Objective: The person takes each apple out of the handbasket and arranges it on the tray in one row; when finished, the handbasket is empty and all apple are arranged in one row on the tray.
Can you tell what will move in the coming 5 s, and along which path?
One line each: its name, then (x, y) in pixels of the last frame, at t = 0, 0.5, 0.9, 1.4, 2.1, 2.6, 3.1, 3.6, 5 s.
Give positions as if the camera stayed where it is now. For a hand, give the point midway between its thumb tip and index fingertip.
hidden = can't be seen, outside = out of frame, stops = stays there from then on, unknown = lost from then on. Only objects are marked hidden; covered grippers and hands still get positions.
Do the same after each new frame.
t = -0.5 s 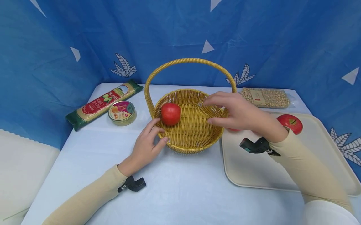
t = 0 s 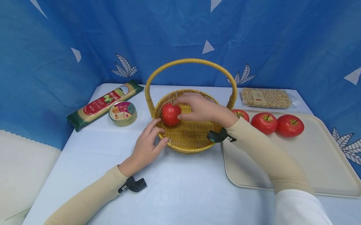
red apple: (171, 114) (171, 114) (172, 115) (175, 116) (175, 116) (176, 116) (176, 115) (179, 113) (225, 127)
right hand: (175, 111) (163, 111) (164, 113) (170, 116) (169, 116) (169, 116) (170, 117) (173, 115) (222, 133)

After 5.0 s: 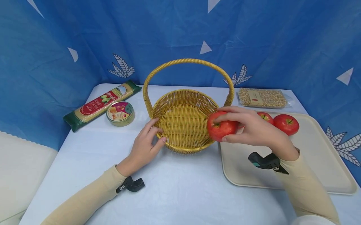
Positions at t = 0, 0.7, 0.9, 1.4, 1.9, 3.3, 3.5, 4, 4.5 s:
red apple: (222, 126) (272, 120) (286, 116) (306, 114) (317, 117) (310, 127) stops
right hand: (220, 132) (272, 122) (288, 114) (312, 107) (323, 111) (317, 119) stops

